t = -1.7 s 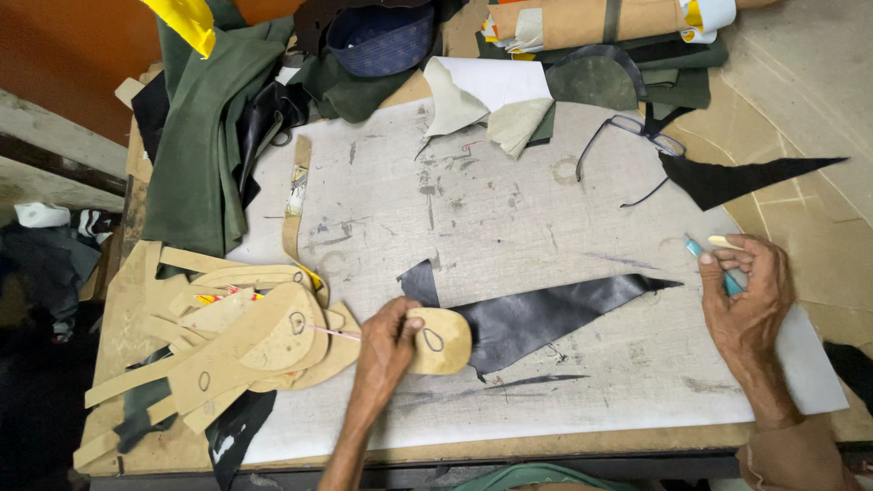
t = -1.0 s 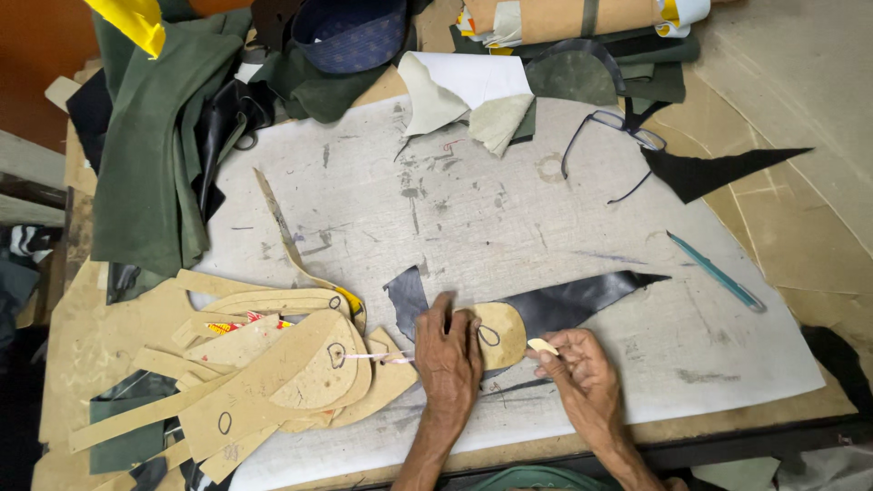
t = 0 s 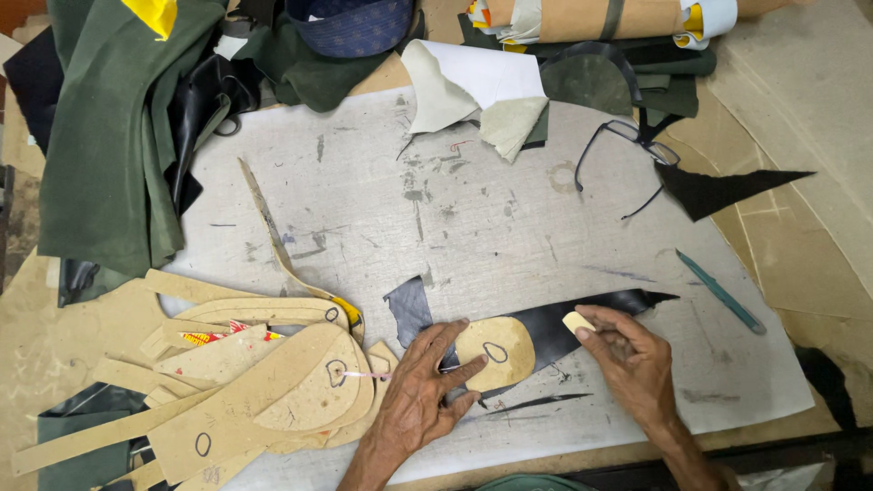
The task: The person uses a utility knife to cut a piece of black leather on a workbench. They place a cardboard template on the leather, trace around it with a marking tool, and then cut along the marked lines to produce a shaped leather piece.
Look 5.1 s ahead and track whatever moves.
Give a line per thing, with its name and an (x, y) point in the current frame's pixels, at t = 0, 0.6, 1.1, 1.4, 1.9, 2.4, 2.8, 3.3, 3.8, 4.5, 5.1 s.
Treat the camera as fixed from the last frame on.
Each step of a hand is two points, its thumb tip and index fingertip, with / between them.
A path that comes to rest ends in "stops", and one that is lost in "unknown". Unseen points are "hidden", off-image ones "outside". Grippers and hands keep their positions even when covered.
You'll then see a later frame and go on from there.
small rounded cardboard template: (495, 353) (497, 351) (498, 351) (498, 351) (482, 344) (476, 359) (511, 340) (518, 341) (517, 343) (510, 348) (455, 347)
pale yellow marking chalk: (577, 323) (500, 309) (543, 362) (528, 392) (464, 329) (523, 328) (570, 327) (475, 382) (503, 389) (547, 367) (576, 229)
small black leather workpiece: (548, 331) (539, 347) (551, 326) (552, 328) (589, 317) (593, 308) (550, 323) (560, 324) (563, 320) (556, 317) (517, 341)
left hand: (476, 403)/(482, 362) (485, 391)/(486, 358) (473, 391)/(503, 350) (474, 393)/(501, 353) (553, 421)/(500, 361) (541, 432)/(503, 361) (492, 377)/(507, 358) (482, 349)/(506, 345) (478, 349)/(509, 341) (481, 354)/(514, 349) (457, 381)/(420, 329)
right hand: (581, 337)/(583, 313) (517, 323)/(500, 305) (542, 376)/(544, 363) (531, 397)/(531, 385) (477, 333)/(456, 322) (466, 352)/(439, 353) (568, 345)/(569, 322) (470, 399)/(472, 378) (514, 401)/(503, 388) (577, 378)/(560, 369) (705, 309)/(732, 289)

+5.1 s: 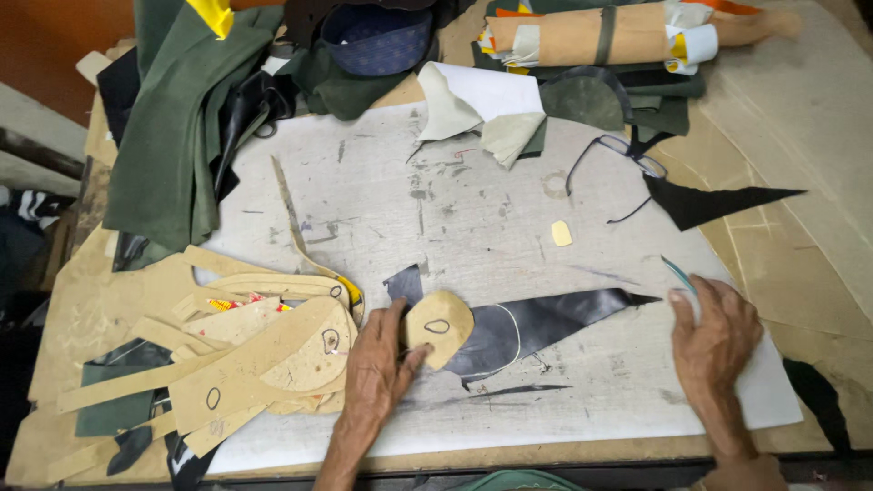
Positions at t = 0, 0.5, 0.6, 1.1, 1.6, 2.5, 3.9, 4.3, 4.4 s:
small rounded cardboard template: (438, 327) (329, 268) (336, 262) stops
teal utility knife: (682, 280) (693, 286) (693, 320) (468, 329) (449, 318) (659, 301) (561, 325) (568, 354) (567, 350)
small black leather workpiece: (507, 331) (507, 331) (489, 328) (506, 315) (525, 313) (527, 328) (521, 328) (523, 327) (542, 338)
left hand: (432, 349)/(402, 300) (344, 297)/(349, 276) (394, 307)/(408, 302) (414, 302)/(416, 265) (425, 304)/(443, 293) (479, 363)/(486, 342) (510, 360)/(535, 329) (513, 345)/(536, 321) (526, 315)/(551, 279)
right hand: (671, 296)/(695, 278) (704, 292)/(704, 286) (692, 303)/(678, 306) (455, 342)/(460, 325) (437, 323)/(442, 308) (624, 310)/(639, 294) (568, 345)/(555, 316) (561, 356)/(559, 327) (560, 356)/(556, 327)

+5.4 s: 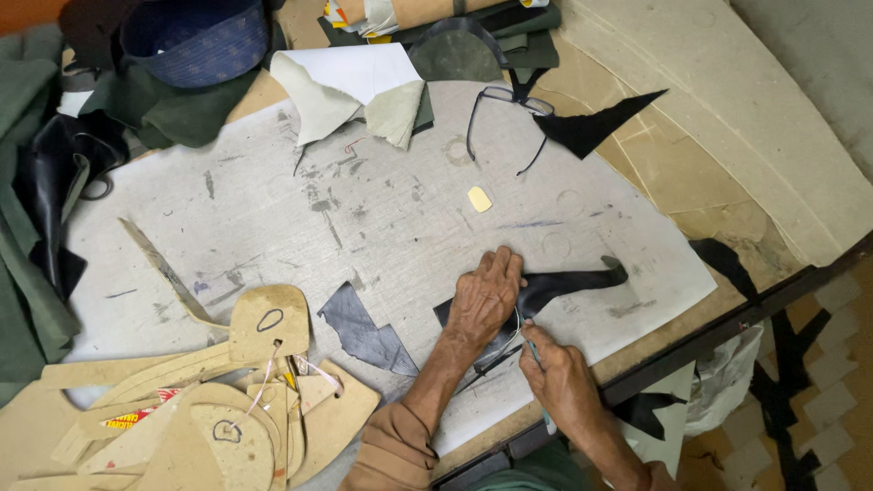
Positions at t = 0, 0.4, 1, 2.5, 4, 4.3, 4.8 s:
teal utility knife: (535, 355) (521, 416) (634, 334) (473, 333) (743, 242) stops
small black leather workpiece: (502, 333) (501, 334) (515, 315) (446, 325) (429, 190) stops
notched grey-black leather offcut: (363, 331) (363, 331) (363, 331) (363, 331) (363, 331) (357, 339) (346, 312)
tapered black leather offcut: hidden (551, 256) (551, 256) (551, 256) (536, 291) hidden hidden
triangular black leather scrap: (589, 127) (589, 127) (589, 127) (589, 127) (589, 127) (577, 147) (556, 208)
left hand: (524, 277)/(511, 266) (522, 262)/(508, 257) (502, 320)/(497, 313) (470, 358)/(459, 321) (516, 415)/(523, 421) (430, 360)/(351, 354) (389, 361)/(372, 339)
right hand: (524, 350)/(527, 326) (510, 381)/(510, 359) (615, 307)/(609, 288) (490, 338)/(480, 314) (550, 329)/(534, 317) (573, 173)/(577, 138) (554, 242)/(558, 229)

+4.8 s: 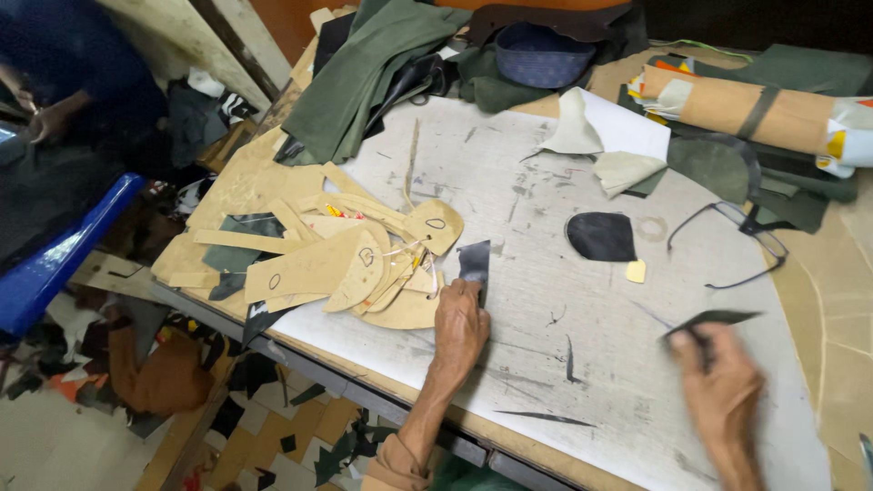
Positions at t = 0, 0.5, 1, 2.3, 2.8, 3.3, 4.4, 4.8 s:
triangular black leather scrap: (709, 325) (572, 350) hidden hidden hidden hidden hidden hidden
large chalk-outlined black leather: (243, 245) (243, 245) (243, 245) (470, 439) (646, 322) outside outside (659, 371)
left hand: (475, 311)/(476, 287) (369, 416)/(380, 408) (195, 198)/(173, 192) (393, 366)/(404, 336) (558, 286)/(538, 246) (566, 470)/(584, 463) (537, 478)/(530, 472) (515, 310)/(476, 272)
right hand: (682, 344)/(696, 339) (536, 347)/(554, 311) (468, 318)/(484, 290) outside/(559, 480) (692, 351)/(739, 327) outside outside (736, 409)/(778, 385)

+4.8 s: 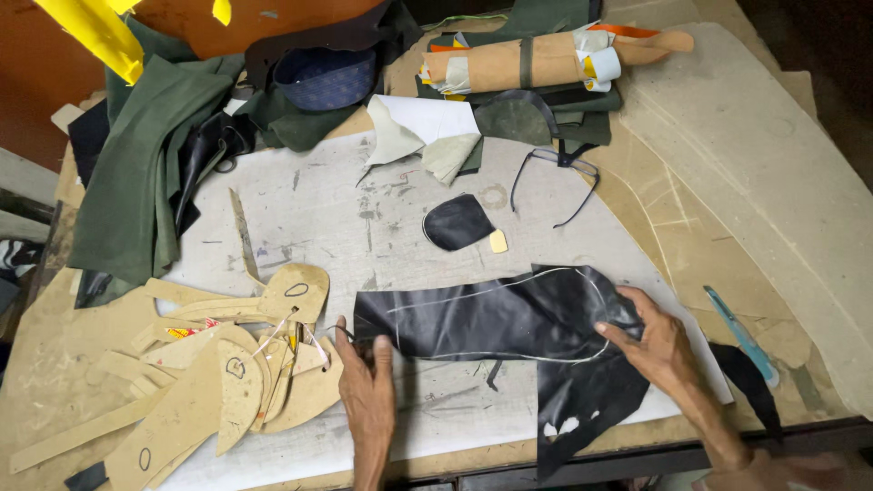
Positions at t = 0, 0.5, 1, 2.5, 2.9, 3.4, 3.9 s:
teal utility knife: (741, 336) (714, 309) (750, 312) (404, 313) (453, 445) (651, 309) (649, 312)
large chalk-outlined black leather: (532, 327) (540, 326) (539, 328) (504, 300) (516, 301) (544, 314) (552, 320)
left hand: (391, 336)/(339, 317) (399, 357)/(384, 344) (467, 383)/(466, 363) (377, 294)/(395, 279) (375, 347)/(389, 355) (423, 328)/(392, 279) (428, 334)/(423, 330)
right hand: (601, 326)/(621, 290) (710, 320)/(720, 304) (748, 322)/(756, 320) (393, 312)/(400, 294) (442, 441)/(437, 428) (622, 315)/(652, 296) (625, 324)/(643, 308)

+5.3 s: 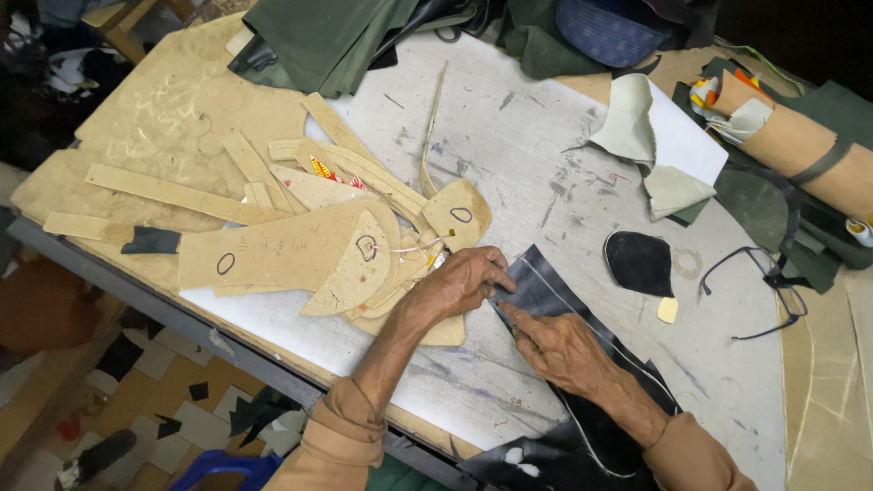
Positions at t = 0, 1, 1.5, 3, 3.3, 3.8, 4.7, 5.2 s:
teal utility knife: (510, 322) (541, 357) (540, 370) outside (594, 469) (605, 484) outside (705, 442)
large chalk-outlined black leather: (600, 368) (591, 351) (597, 363) (587, 386) (586, 388) (586, 390) (620, 416) (612, 400)
left hand: (489, 292)/(510, 289) (510, 333)/(526, 308) (517, 348)/(534, 334) (549, 459)/(574, 422) (556, 455)/(578, 425) (548, 458)/(573, 425) (580, 458)/(587, 423) (652, 479)/(665, 442)
right hand: (518, 338)/(505, 304) (568, 384)/(544, 345) (573, 401)/(548, 358) (612, 479)/(582, 436) outside/(586, 447) outside/(597, 464) outside/(733, 488) (708, 462)/(705, 426)

